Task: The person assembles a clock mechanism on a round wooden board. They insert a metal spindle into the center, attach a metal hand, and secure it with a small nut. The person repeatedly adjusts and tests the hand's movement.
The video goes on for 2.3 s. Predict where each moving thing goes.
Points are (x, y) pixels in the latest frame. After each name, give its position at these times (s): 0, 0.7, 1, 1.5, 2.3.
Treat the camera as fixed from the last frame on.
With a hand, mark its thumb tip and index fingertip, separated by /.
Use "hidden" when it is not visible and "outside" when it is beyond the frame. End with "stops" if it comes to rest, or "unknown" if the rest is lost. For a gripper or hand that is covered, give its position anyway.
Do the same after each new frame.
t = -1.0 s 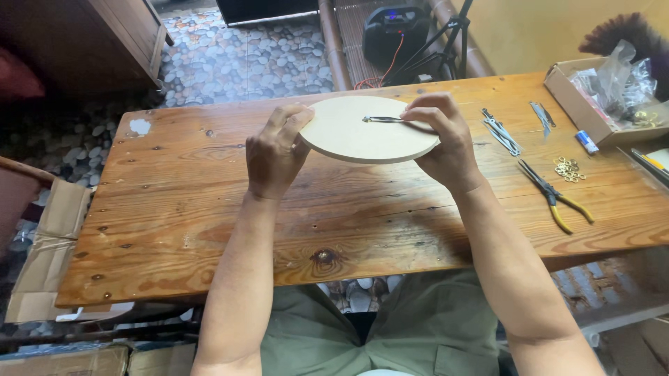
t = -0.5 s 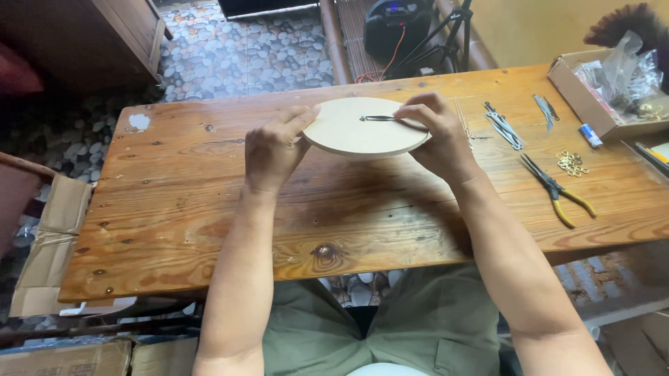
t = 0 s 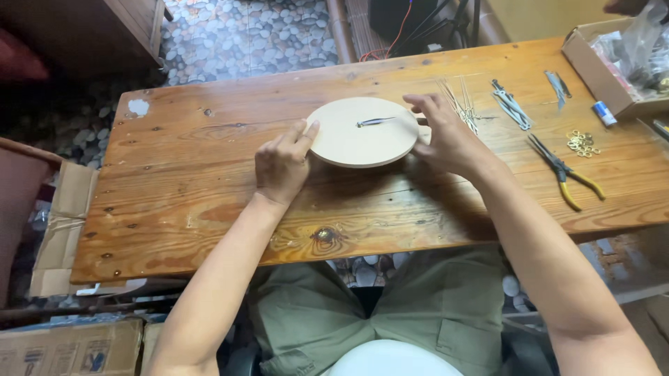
round wooden clock board with black hand: (362, 132) (366, 163) stops
left hand: (307, 141)/(319, 126) (313, 172)/(324, 159) (372, 162)/(374, 153) (379, 163)/(378, 154) (379, 158)/(377, 157)
right hand: (410, 142)/(405, 98) (427, 179)/(409, 146) (402, 160)/(396, 148) (389, 159)/(391, 152) (391, 162)/(388, 154)

